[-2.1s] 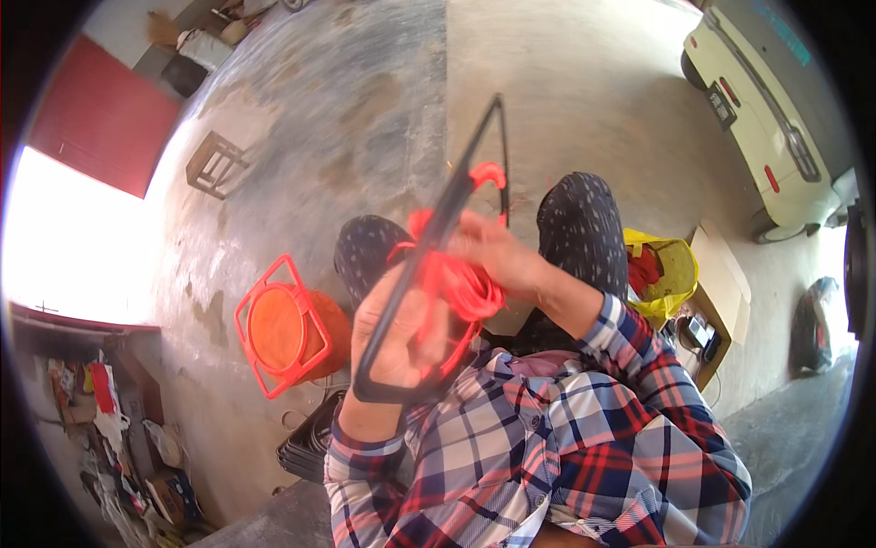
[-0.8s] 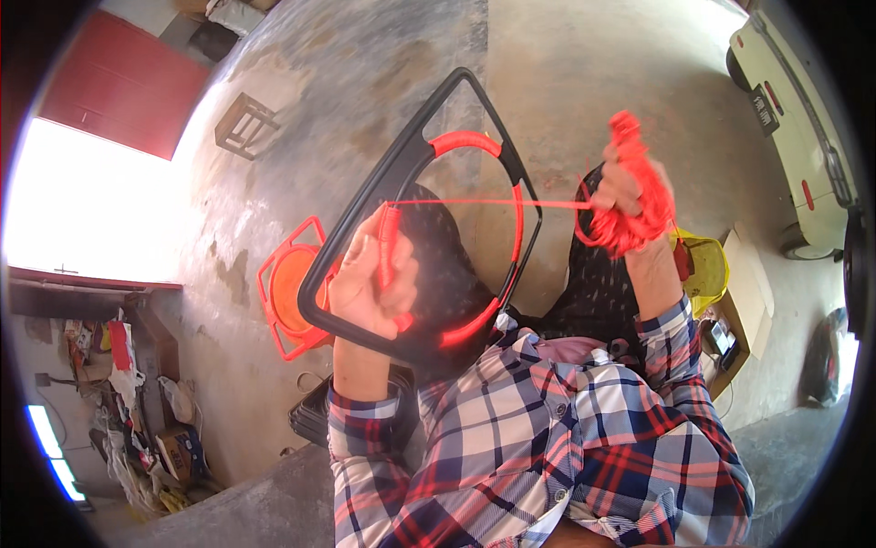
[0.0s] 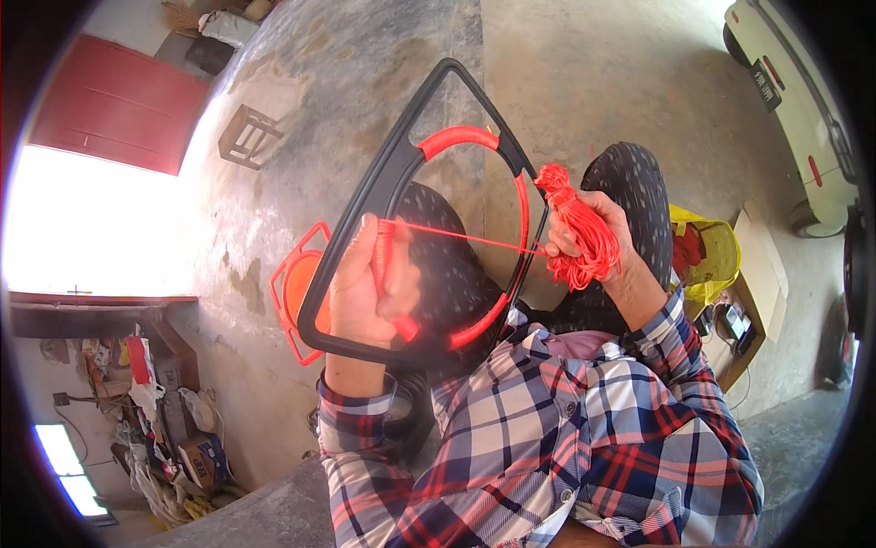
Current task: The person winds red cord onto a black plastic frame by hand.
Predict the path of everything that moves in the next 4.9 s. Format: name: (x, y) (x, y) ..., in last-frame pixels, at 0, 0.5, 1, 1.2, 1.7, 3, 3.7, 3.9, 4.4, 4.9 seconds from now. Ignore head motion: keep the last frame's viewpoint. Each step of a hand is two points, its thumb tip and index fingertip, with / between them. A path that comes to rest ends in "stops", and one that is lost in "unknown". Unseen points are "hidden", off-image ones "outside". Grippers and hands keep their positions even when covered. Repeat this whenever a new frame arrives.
black plastic frame with inner ring: (438, 230) (461, 228) (515, 231) (524, 237) (461, 220) (451, 231) (540, 236) (498, 224) (450, 223) (447, 227)
bundle of red cord: (580, 233) (538, 249) (462, 212) (472, 271) (432, 247) (499, 242) (488, 274) (451, 253) (484, 233) (542, 234)
left hand: (360, 217)/(406, 230) (390, 215)/(439, 223) (400, 232)/(482, 230) (408, 232)/(480, 222) (405, 246)/(429, 211) (396, 251)/(428, 233) (457, 258)/(488, 235) (426, 268)/(466, 231) (415, 255)/(407, 205) (391, 252)/(399, 211)
right hand: (582, 194)/(564, 213) (530, 213)/(518, 214) (474, 174)/(443, 177) (463, 236)/(447, 248) (495, 287)/(470, 236) (499, 241)/(513, 212) (478, 264)/(451, 260) (475, 207)/(453, 181) (538, 253)/(543, 209) (543, 220)/(534, 191)

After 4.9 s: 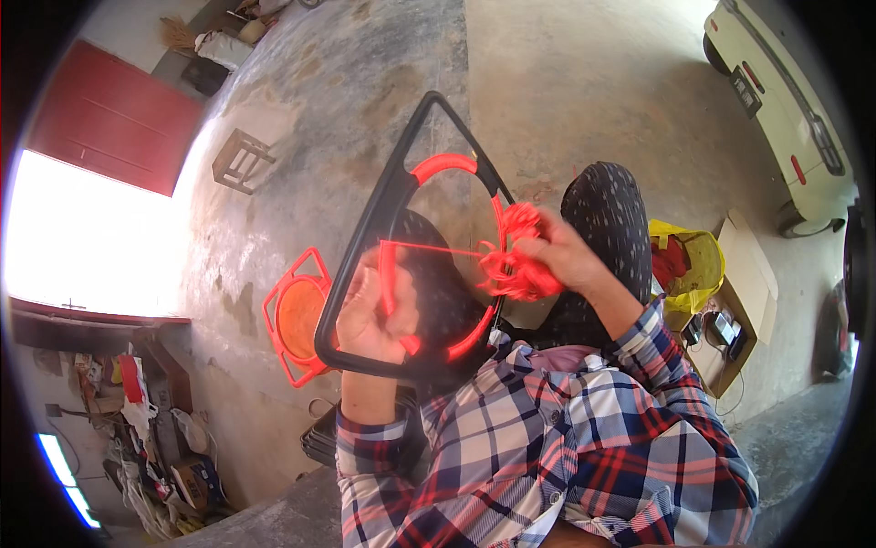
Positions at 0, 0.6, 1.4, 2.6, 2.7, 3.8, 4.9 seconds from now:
black plastic frame with inner ring: (424, 253) (530, 263) (434, 247) (431, 259) (429, 261) (439, 267) (444, 269)
bundle of red cord: (520, 256) (455, 299) (485, 258) (564, 305) (564, 304) (492, 247) (489, 245)
left hand: (373, 277)/(380, 239) (485, 302)/(485, 294) (490, 270)/(488, 255) (486, 277)/(497, 283) (489, 275)/(498, 287) (507, 305)/(507, 297) (516, 291)/(521, 296)
right hand: (520, 243)/(512, 215) (502, 263)/(420, 267) (520, 288)/(523, 247) (550, 309)/(547, 291) (550, 310)/(549, 293) (519, 252)/(504, 225) (528, 308)/(524, 267)

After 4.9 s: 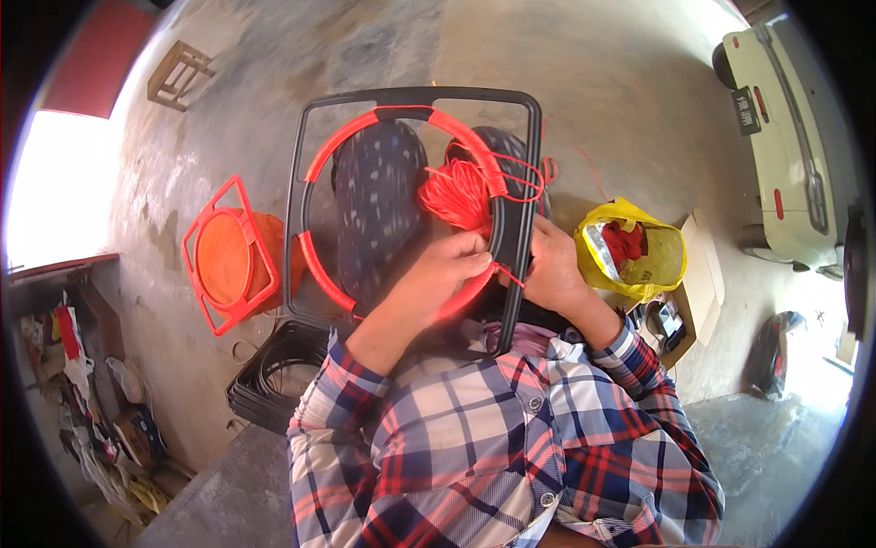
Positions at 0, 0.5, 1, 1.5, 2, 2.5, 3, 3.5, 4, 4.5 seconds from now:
bundle of red cord: (461, 195) (547, 203) (651, 252) (607, 284) (591, 280) (577, 289) (574, 289) (570, 289) (579, 279) (594, 284)
left hand: (489, 255)/(492, 260) (493, 256)/(491, 267) (485, 248)/(488, 219) (480, 252)/(492, 241) (478, 250)/(488, 258) (463, 239)/(486, 241) (413, 226)/(442, 220) (477, 244)/(486, 254) (473, 260)/(477, 282) (469, 251)/(475, 263)
right hand: (495, 273)/(498, 228) (594, 219)/(574, 205) (684, 221)/(669, 208) (581, 286)/(582, 265) (613, 248)/(596, 230) (583, 253)/(567, 243) (581, 246)/(561, 237) (571, 252)/(553, 242) (585, 247)/(566, 235) (591, 258)/(583, 242)

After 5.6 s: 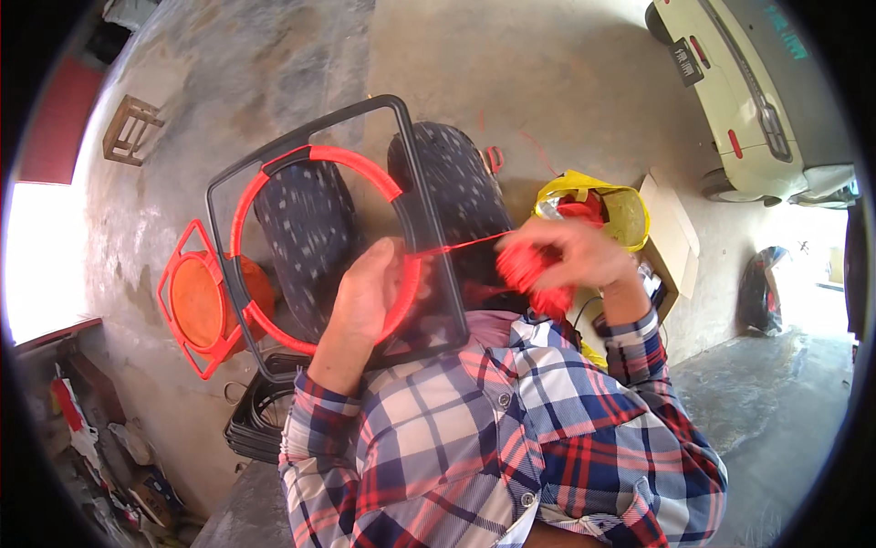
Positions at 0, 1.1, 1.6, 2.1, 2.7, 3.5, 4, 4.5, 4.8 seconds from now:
bundle of red cord: (537, 274) (542, 272) (586, 223) (567, 251) (566, 259) (430, 213) (378, 221) (667, 216) (509, 251)
left hand: (391, 240)/(415, 250) (375, 241)/(388, 228) (386, 239)/(417, 226) (401, 255)/(419, 258) (405, 262)/(418, 268) (383, 243)/(398, 227) (408, 264)/(415, 242) (408, 251)/(417, 227) (418, 260)/(424, 245)
right hand: (546, 266)/(525, 235) (539, 252)/(555, 246) (574, 201)/(564, 194) (548, 223)/(552, 235) (546, 237)/(551, 247) (455, 219)/(444, 187) (454, 258)/(454, 239) (695, 193)/(677, 179) (506, 236)/(500, 218)

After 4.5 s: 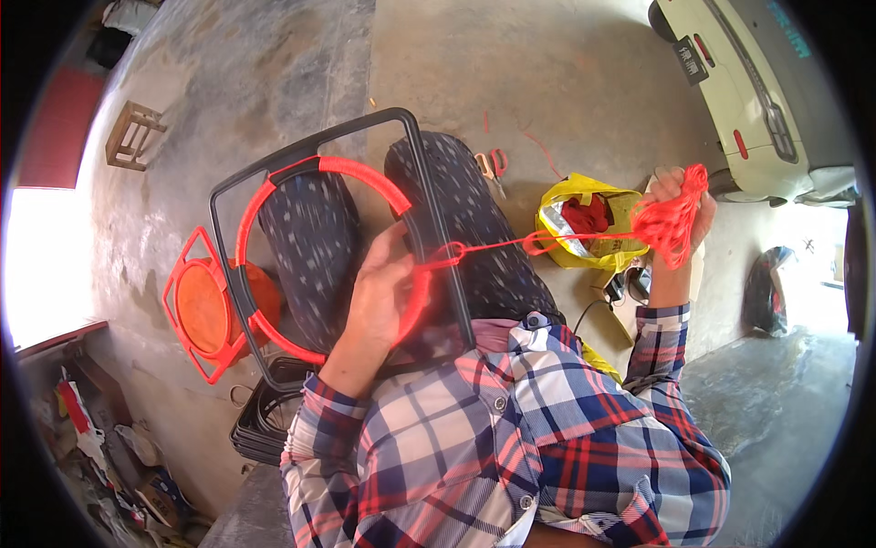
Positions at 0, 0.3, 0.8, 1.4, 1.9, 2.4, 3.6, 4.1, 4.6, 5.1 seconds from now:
bundle of red cord: (671, 219) (511, 257) (568, 214) (523, 290) (402, 246) (536, 276) (583, 237) (547, 218) (408, 209) (521, 208)
left hand: (410, 258)/(419, 234) (420, 267)/(426, 252) (415, 261)/(419, 259) (375, 240)/(414, 238) (362, 250)/(384, 244) (368, 246)/(391, 235) (405, 259)/(417, 262) (403, 258)/(416, 259) (401, 260)/(403, 235) (405, 253)/(416, 250)
right hand: (699, 195)/(681, 182) (508, 242)/(502, 223) (557, 207)/(551, 186) (536, 282)/(515, 248) (436, 249)/(425, 188) (549, 269)/(560, 256) (578, 217)/(574, 213) (536, 204)/(541, 187) (460, 219)/(465, 187) (577, 211)/(561, 184)

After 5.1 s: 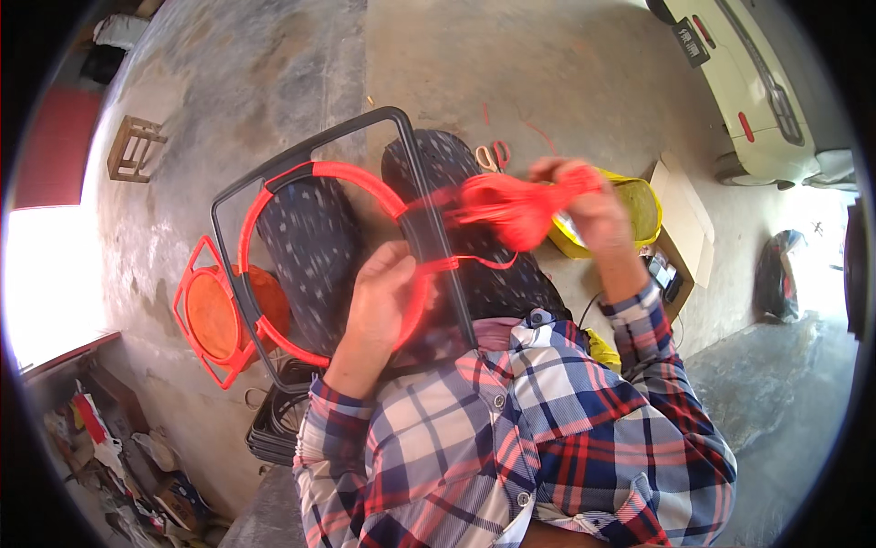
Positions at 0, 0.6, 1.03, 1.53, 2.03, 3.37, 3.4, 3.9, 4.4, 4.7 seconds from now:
bundle of red cord: (520, 203) (475, 248) (562, 212) (545, 266) (393, 256) (640, 201) (639, 199) (529, 266) (493, 259) (476, 266)
left hand: (405, 253)/(416, 249) (416, 272)/(417, 254) (412, 263)/(416, 257) (376, 241)/(409, 234) (366, 253)/(378, 241) (391, 240)/(416, 221) (397, 243)/(421, 220) (404, 261)/(423, 245) (407, 268)/(409, 272) (410, 271)/(412, 273)
right hand: (577, 204)/(560, 177) (478, 265)/(470, 234) (549, 209)/(543, 198) (547, 285)/(530, 256) (460, 225)/(459, 165) (629, 183)/(619, 180) (631, 178)/(621, 174) (506, 268)/(497, 255) (474, 269)/(473, 249) (475, 275)/(466, 242)

